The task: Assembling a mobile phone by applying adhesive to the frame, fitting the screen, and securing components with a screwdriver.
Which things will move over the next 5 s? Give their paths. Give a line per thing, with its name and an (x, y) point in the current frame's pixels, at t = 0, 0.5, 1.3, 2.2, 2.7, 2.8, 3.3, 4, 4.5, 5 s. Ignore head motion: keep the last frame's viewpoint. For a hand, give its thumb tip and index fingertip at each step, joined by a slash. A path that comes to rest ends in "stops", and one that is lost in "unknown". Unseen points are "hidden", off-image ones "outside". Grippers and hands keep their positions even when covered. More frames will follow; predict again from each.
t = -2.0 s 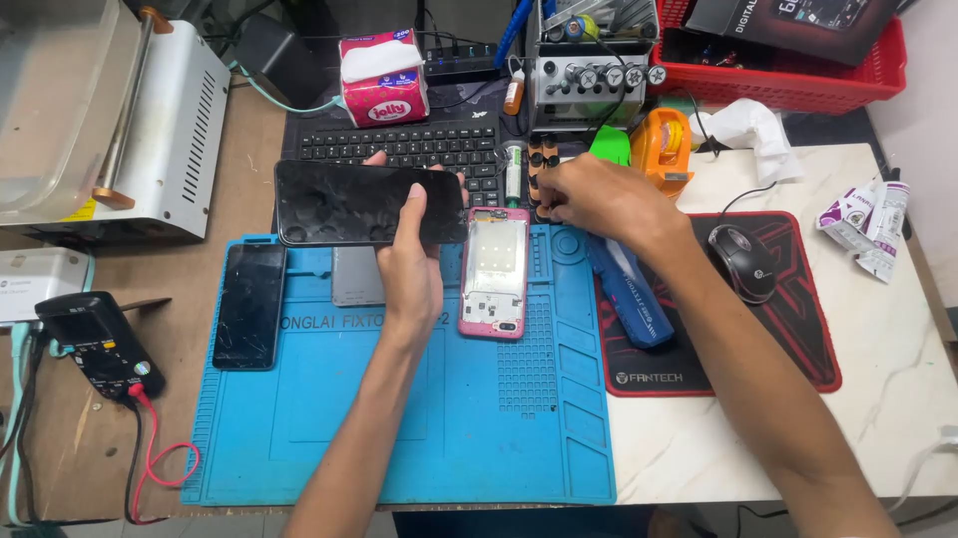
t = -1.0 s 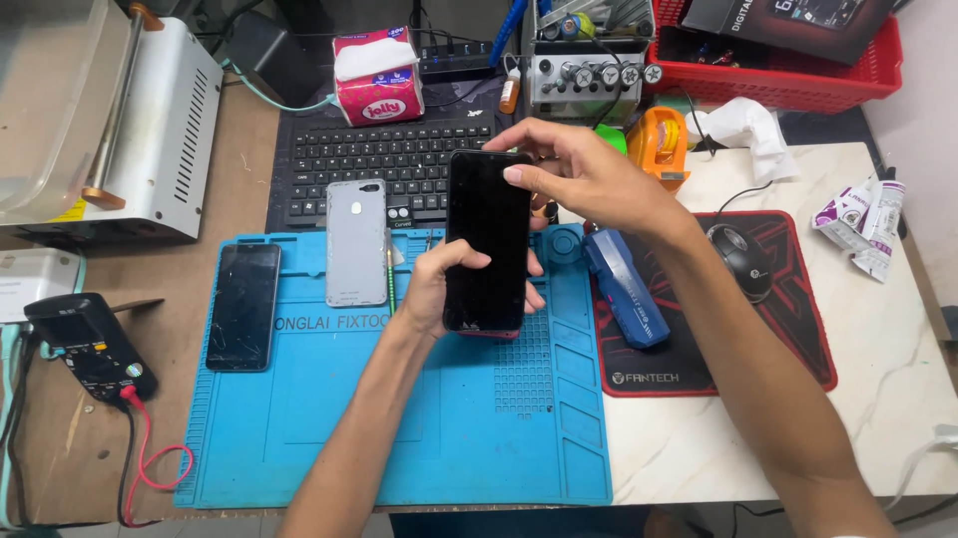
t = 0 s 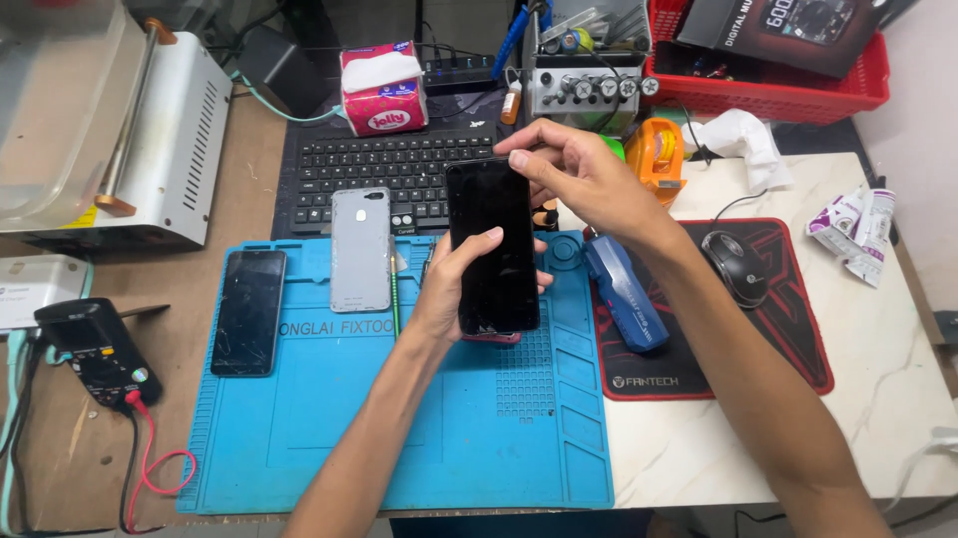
black phone screen panel: (493, 245) (499, 251) (523, 300) (441, 184) (411, 168) (411, 167) (417, 171) (422, 176) (432, 181) (439, 181)
blue electric glue remover tool: (624, 293) (616, 287) (632, 251) (601, 266) (586, 271) stops
left hand: (516, 225)/(510, 218) (527, 231)/(522, 218) (520, 295)/(565, 262) (449, 197)/(434, 172) (419, 190)/(406, 162) (418, 190)/(405, 164) (427, 195)/(413, 167) (408, 192)/(412, 164) (416, 191)/(418, 164) (430, 203)/(435, 179)
right hand: (511, 157)/(496, 148) (590, 290)/(625, 235) (595, 256)/(598, 225) (564, 268)/(577, 235) (564, 287)/(567, 236) (566, 287)/(568, 234) (558, 300)/(562, 250) stops

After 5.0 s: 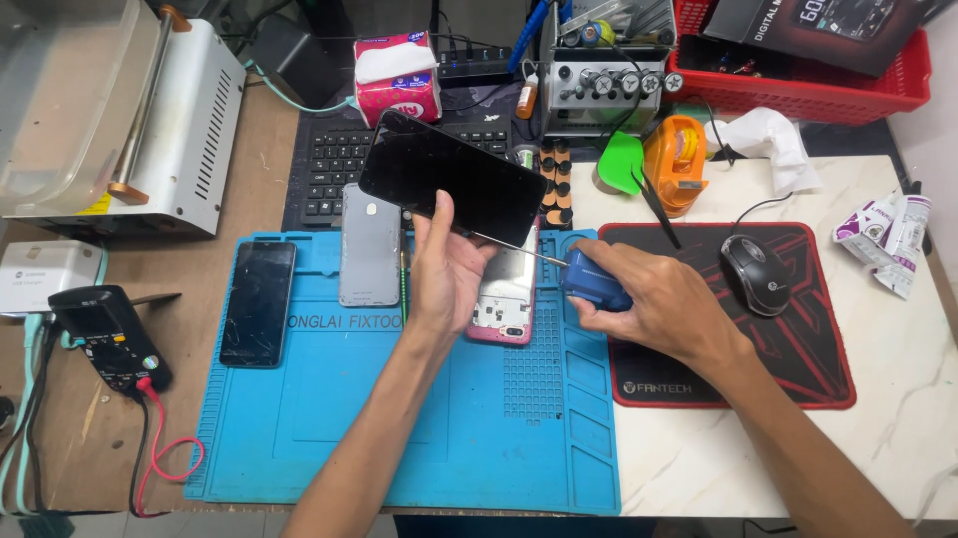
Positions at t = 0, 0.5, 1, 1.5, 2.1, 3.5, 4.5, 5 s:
black phone screen panel: (452, 178) (444, 177) (445, 176) (444, 180) (461, 187) (480, 192) (483, 192) (543, 275)
blue electric glue remover tool: (599, 281) (599, 281) (600, 282) (601, 283) (595, 284) (587, 291) (589, 289) (625, 300)
left hand: (443, 200)/(448, 176) (434, 203)/(442, 177) (437, 211)/(443, 184) (428, 206)/(447, 178) (428, 218)/(474, 184) (425, 223)/(489, 180) (423, 222)/(488, 177) (563, 281)/(545, 226)
right hand: (570, 302)/(576, 254) (572, 303)/(577, 250) (572, 303)/(578, 251) (574, 305)/(577, 254) (565, 304)/(570, 254) (559, 312)/(552, 267) (561, 307)/(556, 264) (619, 267)/(579, 272)

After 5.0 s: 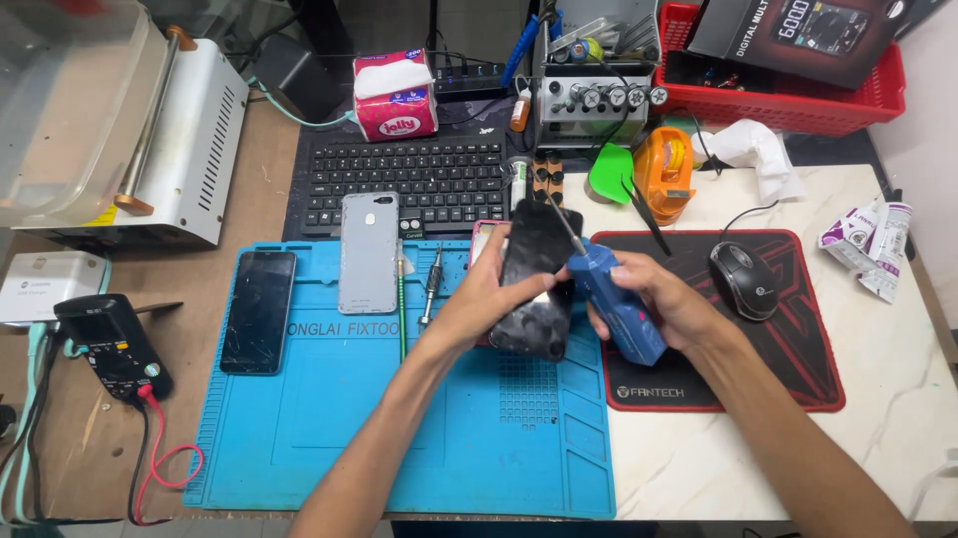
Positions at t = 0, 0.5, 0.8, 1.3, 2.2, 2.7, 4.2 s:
black phone screen panel: (536, 279) (571, 319) (575, 304) (595, 291) (603, 288) (603, 291) (473, 214)
blue electric glue remover tool: (615, 303) (624, 292) (623, 275) (644, 266) (653, 265) (652, 266) (561, 255)
left hand: (556, 285)/(538, 232) (498, 237)/(498, 222) (491, 262)/(493, 246) (491, 250)/(485, 249) (497, 253)/(486, 249) (490, 258)/(478, 262) (408, 206)/(465, 172)
right hand: (609, 271)/(571, 277) (594, 279)/(563, 288) (588, 273)/(562, 278) (614, 290)/(602, 287) (618, 291)/(618, 287) (620, 297)/(609, 288) (530, 275)/(548, 238)

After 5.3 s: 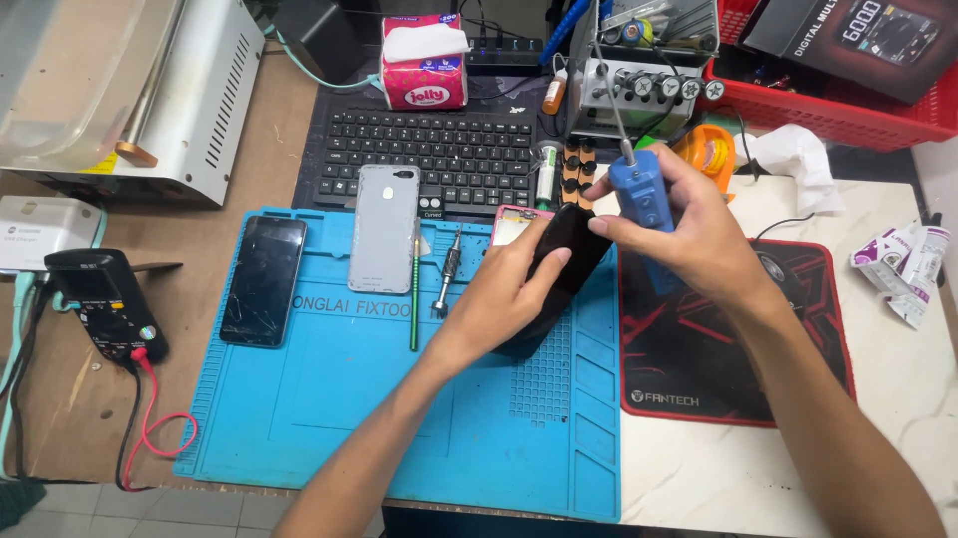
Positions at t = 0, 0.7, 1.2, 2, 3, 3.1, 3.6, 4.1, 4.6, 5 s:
black phone screen panel: (554, 281) (561, 313) (566, 240) (487, 185) stops
blue electric glue remover tool: (647, 214) (649, 226) (687, 204) (673, 218) (653, 241) (653, 244) (633, 254) stops
left hand: (561, 244)/(568, 228) (579, 282)/(588, 287) (507, 198)/(544, 201) (502, 230)/(475, 166) (429, 160)/(460, 153) (427, 158)/(458, 152) (425, 162)/(454, 150) (433, 166)/(461, 156) (421, 165)/(453, 152) (420, 169)/(449, 152)
right hand: (592, 222)/(604, 171) (599, 263)/(602, 215) (633, 185)/(654, 154) (648, 191)/(629, 176) (627, 273)/(647, 249) (627, 278)/(648, 253) (616, 286)/(631, 256) (610, 288)/(614, 249) (617, 287)/(624, 254) (606, 288)/(619, 261)

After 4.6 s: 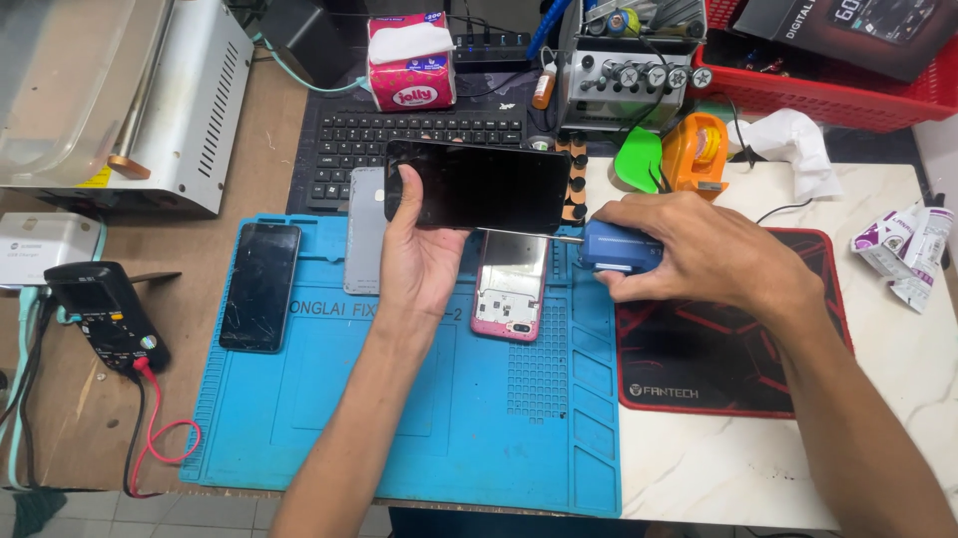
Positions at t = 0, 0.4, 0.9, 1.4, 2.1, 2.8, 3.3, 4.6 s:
black phone screen panel: (477, 187) (478, 189) (480, 190) (487, 190) (493, 189) (521, 205) (528, 210) (530, 214)
blue electric glue remover tool: (626, 248) (619, 252) (619, 251) (620, 250) (618, 248) (610, 253) stops
left hand: (405, 167)/(439, 153) (406, 171)/(435, 152) (413, 171)/(437, 152) (418, 172)/(439, 141) (415, 169)/(445, 133) (429, 174)/(483, 152) (440, 176)/(493, 156) (429, 177)/(500, 158)
right hand: (608, 281)/(615, 247) (597, 283)/(610, 255) (598, 280)/(605, 251) (600, 282)/(597, 241) (598, 282)/(595, 239) (595, 283)/(587, 247) (592, 286)/(587, 246) (586, 281)/(591, 241)

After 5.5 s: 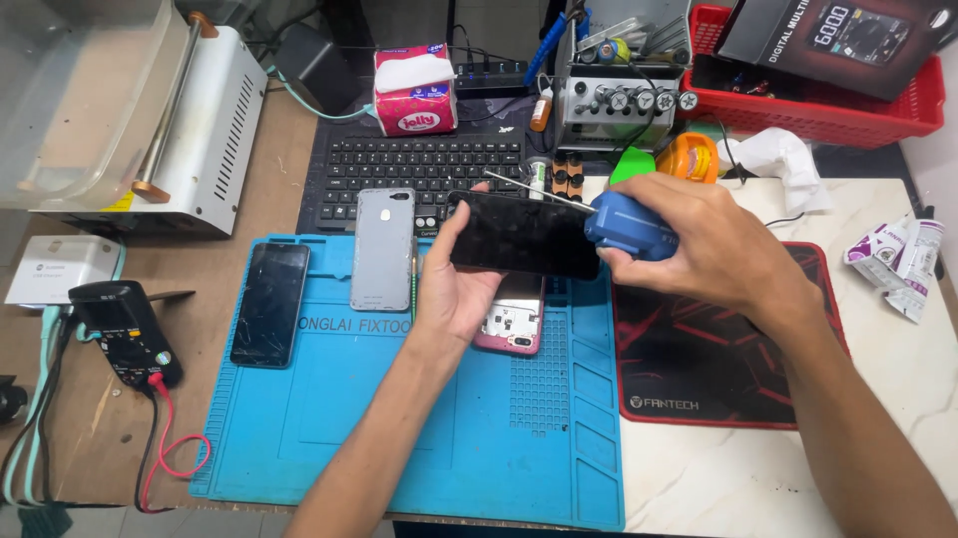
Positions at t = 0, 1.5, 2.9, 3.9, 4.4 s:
black phone screen panel: (528, 235) (420, 167) (431, 169) (414, 165) (416, 164)
blue electric glue remover tool: (635, 227) (647, 244) (632, 244) stops
left hand: (466, 206)/(484, 188) (455, 205)/(439, 165) (451, 202)/(431, 208) (439, 199)/(404, 228) (439, 199)/(405, 227)
right hand: (603, 259)/(611, 201) (629, 281)/(618, 213) (609, 280)/(608, 212) (614, 276)/(620, 227) (616, 278)/(617, 221)

